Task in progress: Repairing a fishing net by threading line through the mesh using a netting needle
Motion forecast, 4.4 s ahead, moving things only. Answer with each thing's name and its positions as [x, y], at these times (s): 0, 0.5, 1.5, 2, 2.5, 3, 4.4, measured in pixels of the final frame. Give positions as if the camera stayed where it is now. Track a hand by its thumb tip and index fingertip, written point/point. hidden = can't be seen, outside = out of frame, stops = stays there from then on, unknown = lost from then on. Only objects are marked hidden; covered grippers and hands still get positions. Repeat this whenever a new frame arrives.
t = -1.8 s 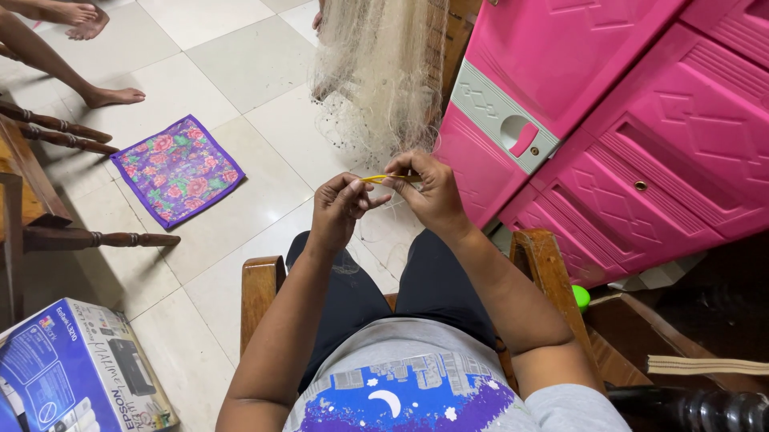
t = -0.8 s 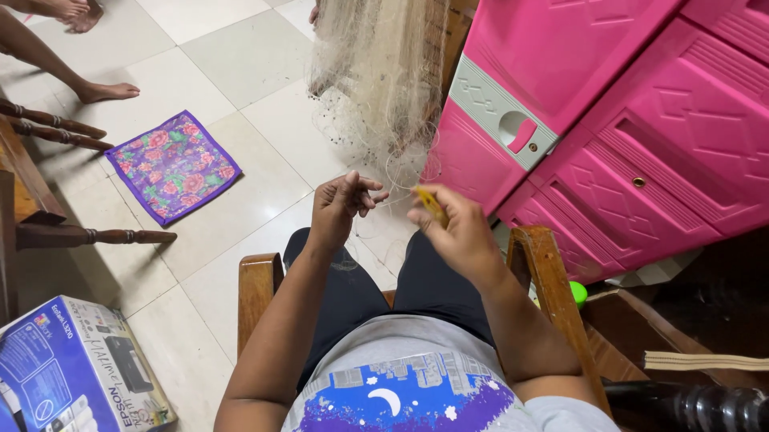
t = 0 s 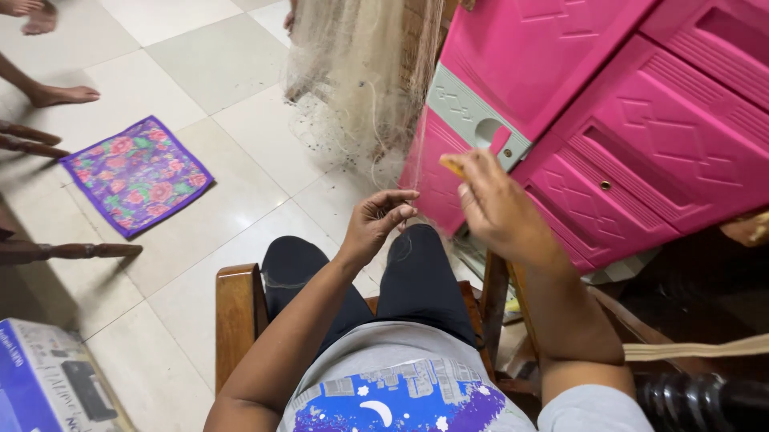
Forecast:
yellow netting needle: [453, 167] [476, 161] [481, 152] [522, 141] [510, 150] [424, 162] [411, 182]
translucent fishing net: [363, 78] [372, 71] [371, 78] [372, 79] [381, 74] [382, 75] [369, 75]
left hand: [414, 208]/[415, 193] [390, 194]/[431, 166] [308, 161]/[421, 141] [313, 159]/[424, 139] [327, 163]/[421, 145] [324, 169]/[408, 148] [384, 207]/[385, 185]
right hand: [463, 189]/[445, 162] [476, 176]/[460, 170] [480, 159]/[467, 158] [516, 146]/[500, 137] [507, 153]/[488, 135] [445, 155]/[419, 140] [406, 181]/[409, 183]

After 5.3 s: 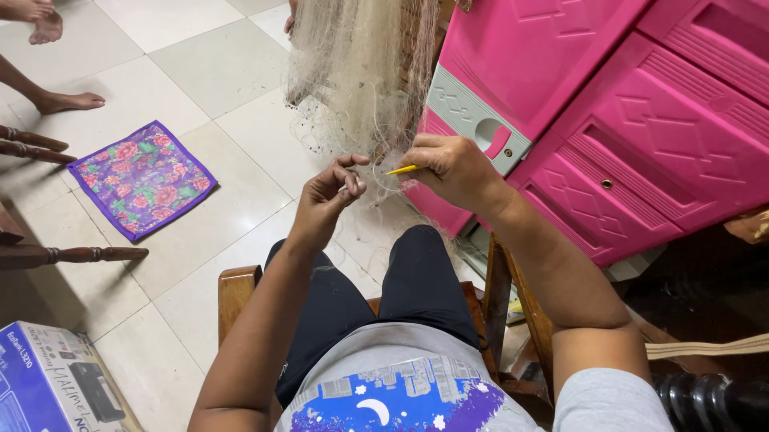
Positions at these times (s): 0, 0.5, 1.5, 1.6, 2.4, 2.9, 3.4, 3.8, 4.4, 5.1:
yellow netting needle: [405, 170] [402, 175] [365, 160] [365, 160] [370, 142] [365, 153] [363, 151] [356, 82] [280, 110] [293, 156]
translucent fishing net: [358, 78] [358, 80] [347, 80] [347, 81] [344, 76] [341, 71] [342, 63] [326, 49] [316, 39] [327, 45]
left hand: [363, 186]/[358, 189] [382, 206]/[395, 189] [353, 174]/[364, 169] [367, 181]/[367, 169] [324, 155]/[327, 153] [326, 168]/[349, 172] [322, 173]/[324, 175] [266, 159]/[273, 161] [259, 164]/[264, 165] [281, 174]/[284, 180]
right hand: [399, 172]/[403, 174] [397, 177]/[397, 178] [360, 161]/[360, 162] [360, 158]/[359, 161] [351, 150]/[355, 151] [349, 159]/[352, 159] [347, 160]/[352, 161] [355, 99]/[329, 84] [272, 134]/[277, 143] [297, 192]/[301, 173]

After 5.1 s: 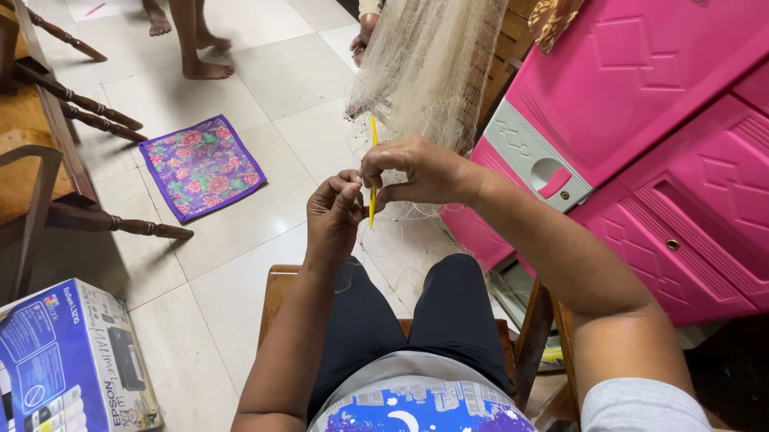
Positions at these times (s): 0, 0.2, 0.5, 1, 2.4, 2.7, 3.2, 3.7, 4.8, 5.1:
yellow netting needle: [374, 173] [379, 171] [380, 171] [375, 180] [344, 99] [308, 64] [297, 61] [321, 75] [386, 198] [386, 195]
translucent fishing net: [423, 74] [426, 75] [425, 76] [422, 78] [453, 68] [454, 72] [449, 73] [456, 78] [420, 101] [420, 101]
left hand: [351, 186]/[352, 193] [349, 190]/[352, 200] [350, 190]/[355, 199] [342, 195]/[355, 170] [341, 207]/[335, 179] [336, 205]/[328, 177] [326, 203]/[317, 179] [324, 201]/[306, 178] [354, 195]/[339, 177] [358, 198]/[351, 180]
right hand: [370, 207]/[379, 190] [371, 199]/[388, 185] [371, 198]/[390, 185] [367, 199]/[368, 194] [338, 95]/[348, 92] [298, 70]/[323, 65] [283, 62]/[282, 38] [308, 63]/[313, 54] [381, 198]/[381, 193] [382, 195]/[387, 188]

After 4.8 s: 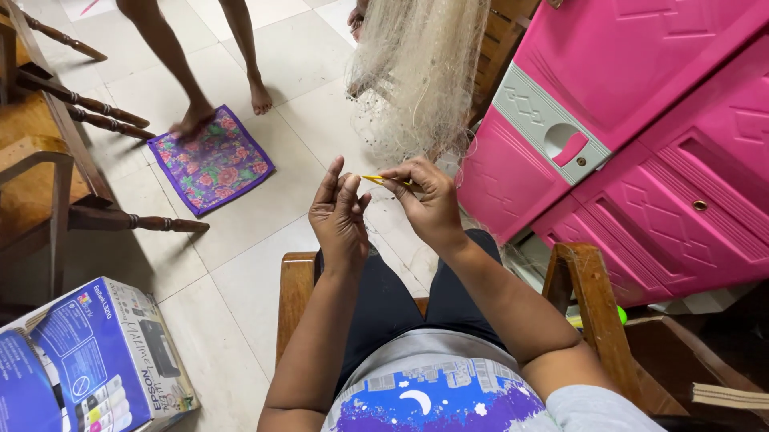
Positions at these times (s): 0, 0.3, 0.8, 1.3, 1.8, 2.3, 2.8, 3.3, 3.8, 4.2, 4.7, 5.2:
yellow netting needle: [387, 181] [387, 178] [365, 177] [425, 249] [431, 252] [465, 209] [457, 230] [425, 243] [416, 202] [396, 204] [413, 199] [503, 136]
translucent fishing net: [417, 74] [417, 75] [414, 81] [412, 89] [417, 93] [417, 97] [420, 98] [428, 103] [434, 105] [428, 107] [432, 107] [429, 100]
left hand: [355, 179]/[339, 162] [360, 182]/[351, 164] [374, 182]/[359, 158] [373, 185]/[355, 163] [383, 190]/[365, 165] [391, 196]/[364, 160] [375, 187]/[359, 159] [384, 206]/[349, 164] [387, 215]/[356, 170] [355, 200]/[374, 177] [382, 205]/[384, 176] [383, 207]/[370, 213]
right hand: [382, 181]/[381, 176] [382, 178]/[387, 171] [364, 179]/[360, 166] [430, 249]/[422, 246] [402, 246]/[394, 239] [431, 196]/[425, 191] [425, 223]/[421, 221] [404, 247]/[393, 231] [397, 196]/[402, 193] [401, 204]/[403, 199] [410, 204]/[411, 201] [536, 127]/[532, 122]

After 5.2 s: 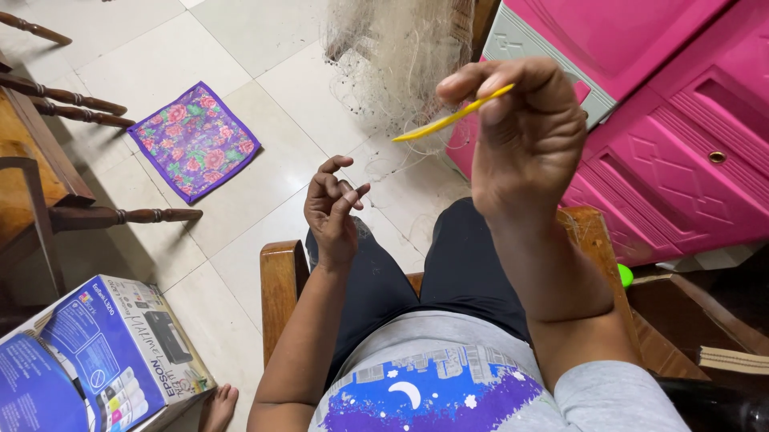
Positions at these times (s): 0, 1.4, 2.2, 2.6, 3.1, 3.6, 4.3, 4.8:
yellow netting needle: [454, 115] [381, 171] [452, 189] [417, 223] [417, 227] [397, 184] [431, 196] [466, 160]
translucent fishing net: [392, 62] [392, 64] [392, 67] [392, 67] [391, 53] [397, 35] [404, 18] outside
left hand: [352, 192]/[339, 199] [354, 171]/[335, 186] [362, 172]/[342, 187] [356, 170]/[339, 184] [371, 167]/[339, 180] [338, 192]/[340, 192] [335, 183]/[367, 114] [349, 153]/[402, 99]
right hand: [491, 103]/[491, 93] [374, 164]/[383, 163] [464, 170]/[461, 160] [391, 222]/[385, 212] [393, 221]/[388, 224] [392, 181]/[390, 183] [419, 191]/[413, 195] [447, 158]/[438, 161]

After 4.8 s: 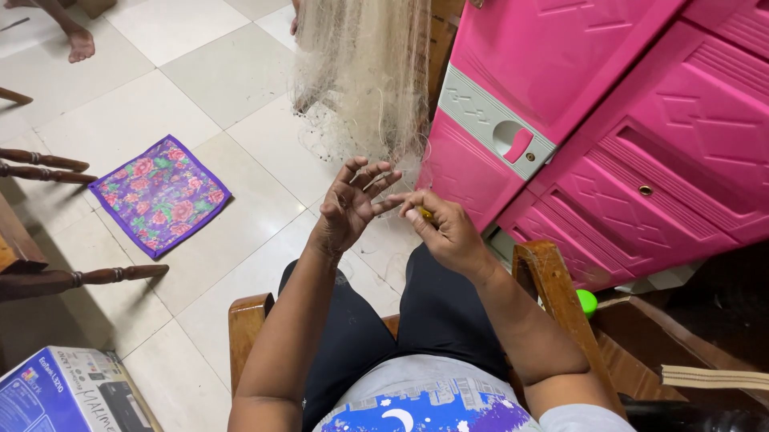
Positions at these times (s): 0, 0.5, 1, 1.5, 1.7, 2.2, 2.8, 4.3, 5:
yellow netting needle: [425, 214] [404, 185] [387, 181] [378, 107] [343, 135] [402, 184] [379, 203] [411, 158] [394, 149]
translucent fishing net: [363, 78] [363, 75] [362, 81] [353, 69] [364, 60] [369, 83] stops
left hand: [317, 213]/[364, 159] [330, 219]/[364, 161] [345, 226]/[369, 159] [356, 219]/[379, 159] [364, 221]/[382, 171] [363, 221]/[358, 191] [365, 226]/[354, 194] [370, 207]/[353, 167] [348, 212]/[356, 159]
right hand: [408, 212]/[400, 216] [413, 191]/[404, 183] [385, 185]/[384, 170] [372, 101]/[372, 102] [330, 136]/[333, 136] [398, 176]/[393, 167] [376, 196]/[377, 189] [367, 167]/[374, 173] [361, 157]/[370, 165]

